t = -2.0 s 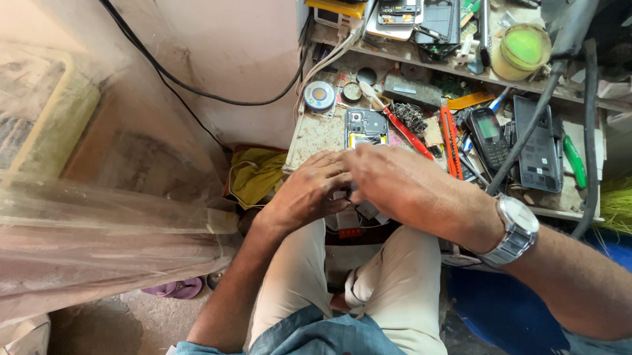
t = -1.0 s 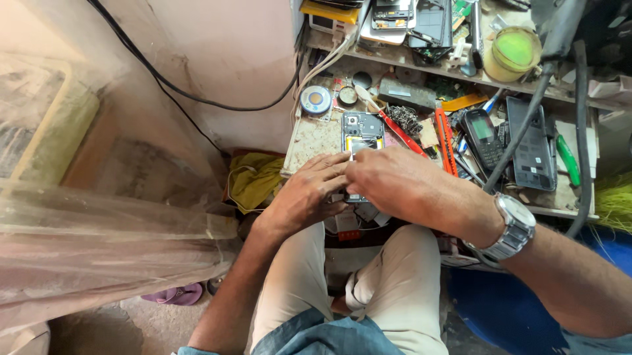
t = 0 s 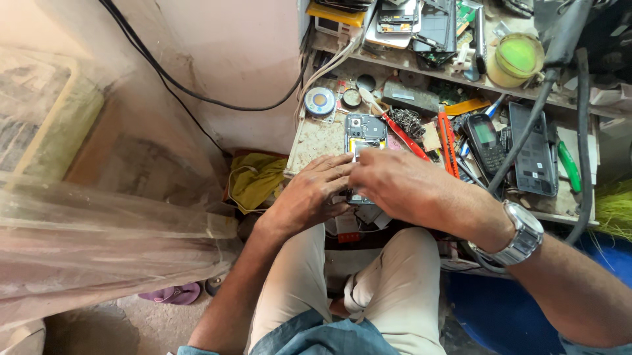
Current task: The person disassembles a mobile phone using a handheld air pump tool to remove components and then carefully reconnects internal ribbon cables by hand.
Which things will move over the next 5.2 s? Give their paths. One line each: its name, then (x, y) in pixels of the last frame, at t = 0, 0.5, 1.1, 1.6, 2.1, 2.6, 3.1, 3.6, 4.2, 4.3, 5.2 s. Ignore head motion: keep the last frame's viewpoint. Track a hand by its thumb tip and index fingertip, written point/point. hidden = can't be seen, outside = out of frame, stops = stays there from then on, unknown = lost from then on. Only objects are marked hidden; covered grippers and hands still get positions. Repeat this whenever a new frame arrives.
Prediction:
small silver precision screwdriver: (354, 159) hidden hidden (337, 142) (337, 136) (376, 187) (376, 192) (373, 188) (369, 184) (368, 183) hidden
left hand: (345, 209)/(360, 176) (345, 208)/(359, 176) (346, 211)/(353, 159) (319, 161)/(317, 147) (321, 152)/(318, 144) (350, 197)/(353, 165) (350, 210)/(360, 179) (345, 209)/(362, 178) stops
right hand: (359, 195)/(360, 181) (361, 197)/(355, 181) (364, 179)/(360, 172) (335, 148)/(335, 137) (334, 142)/(337, 131) (382, 187)/(382, 179) (381, 195)/(380, 188) (379, 202)/(371, 197) (375, 207)/(379, 194) (378, 204)/(378, 195) (380, 197)/(374, 186)

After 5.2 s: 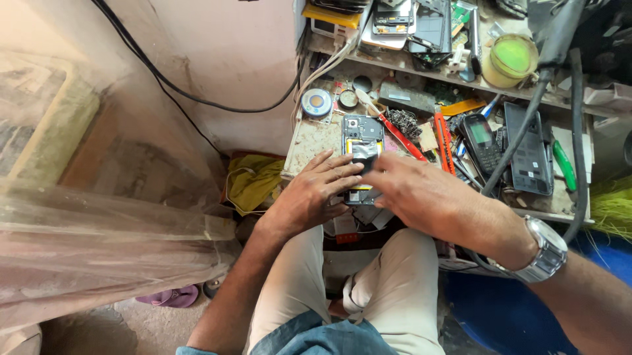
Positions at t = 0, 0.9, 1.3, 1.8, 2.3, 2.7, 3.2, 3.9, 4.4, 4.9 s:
left hand: (343, 212)/(359, 181) (356, 218)/(360, 177) (339, 210)/(339, 188) (351, 214)/(363, 188) stops
right hand: (378, 200)/(372, 189) (380, 189)/(372, 182) (388, 192)/(384, 182) (387, 199)/(390, 191) (385, 202)/(384, 194) (395, 207)/(379, 199) (384, 205)/(381, 193) (388, 199)/(380, 189) (385, 202)/(380, 184) (388, 199)/(379, 192)

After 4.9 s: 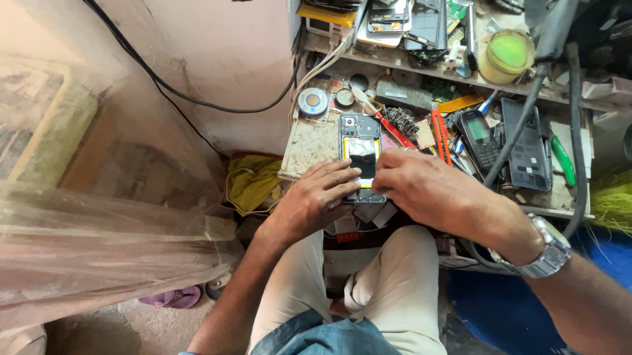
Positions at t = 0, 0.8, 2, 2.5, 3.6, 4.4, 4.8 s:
left hand: (348, 210)/(359, 186) (347, 216)/(352, 187) (349, 213)/(358, 186) (350, 211)/(358, 186) (349, 210)/(358, 185) (350, 211)/(355, 182) (322, 212)/(322, 187)
right hand: (382, 195)/(373, 188) (399, 195)/(400, 186) (399, 208)/(399, 193) (395, 205)/(391, 188) (396, 196)/(388, 179) (393, 197)/(379, 179) (395, 195)/(389, 183)

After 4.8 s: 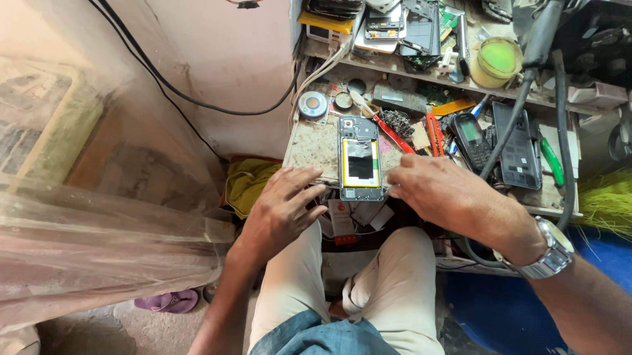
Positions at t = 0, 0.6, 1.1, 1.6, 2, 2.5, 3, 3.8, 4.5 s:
small silver precision screwdriver: (390, 187) (390, 186) (392, 188) (346, 147) (334, 141) (398, 175) (393, 185) (391, 186) (376, 186)
left hand: (323, 210)/(323, 187) (327, 219)/(324, 212) (329, 220)/(325, 214) (317, 177)/(314, 165) (318, 153)/(310, 154) (347, 192)/(344, 187) (358, 202)/(350, 197) stops
right hand: (394, 194)/(387, 182) (393, 199)/(384, 179) (400, 188)/(391, 186) (347, 150)/(347, 143) (334, 144)/(334, 136) (397, 178)/(401, 169) (391, 192)/(394, 182) (391, 191)/(393, 183) (383, 192)/(378, 181)

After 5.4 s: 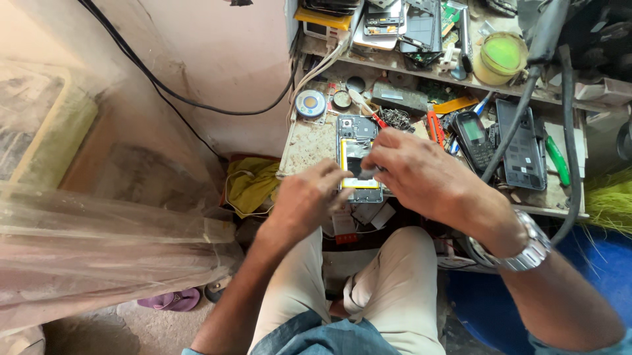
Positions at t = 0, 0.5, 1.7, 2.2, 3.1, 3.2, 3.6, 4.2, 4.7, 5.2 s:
small silver precision screwdriver: (369, 173) (325, 146) (379, 187) (380, 188) (392, 202) (392, 202) (392, 203) (391, 201) (390, 187) (392, 179)
left hand: (349, 190)/(348, 176) (314, 161)/(311, 152) (353, 201)/(349, 194) (350, 205)/(352, 195) (357, 204)/(353, 195) (358, 204)/(354, 196) (358, 203)/(353, 196) (358, 202)/(352, 196) (356, 185)/(351, 181) (355, 180)/(352, 166)
right hand: (377, 173)/(369, 167) (325, 152)/(324, 139) (378, 192)/(381, 183) (381, 193)/(383, 182) (395, 208)/(393, 197) (395, 208)/(392, 197) (395, 209)/(392, 198) (395, 208)/(392, 195) (393, 194)/(391, 182) (394, 184)/(391, 175)

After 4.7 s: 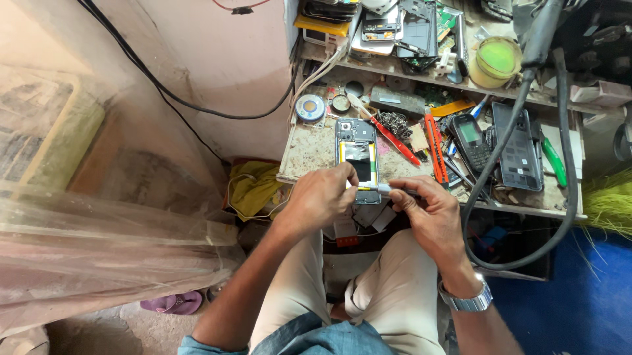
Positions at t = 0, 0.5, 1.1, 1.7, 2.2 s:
small silver precision screwdriver: (389, 188) (391, 180) (400, 176) (395, 180) (375, 185)
left hand: (355, 186)/(351, 182) (355, 181)/(352, 167) (305, 146)/(303, 144) (308, 157)/(307, 152) (337, 202)/(337, 187)
right hand: (392, 195)/(390, 184) (393, 186)/(390, 176) (403, 178)/(404, 168) (396, 188)/(400, 173) (372, 192)/(376, 174)

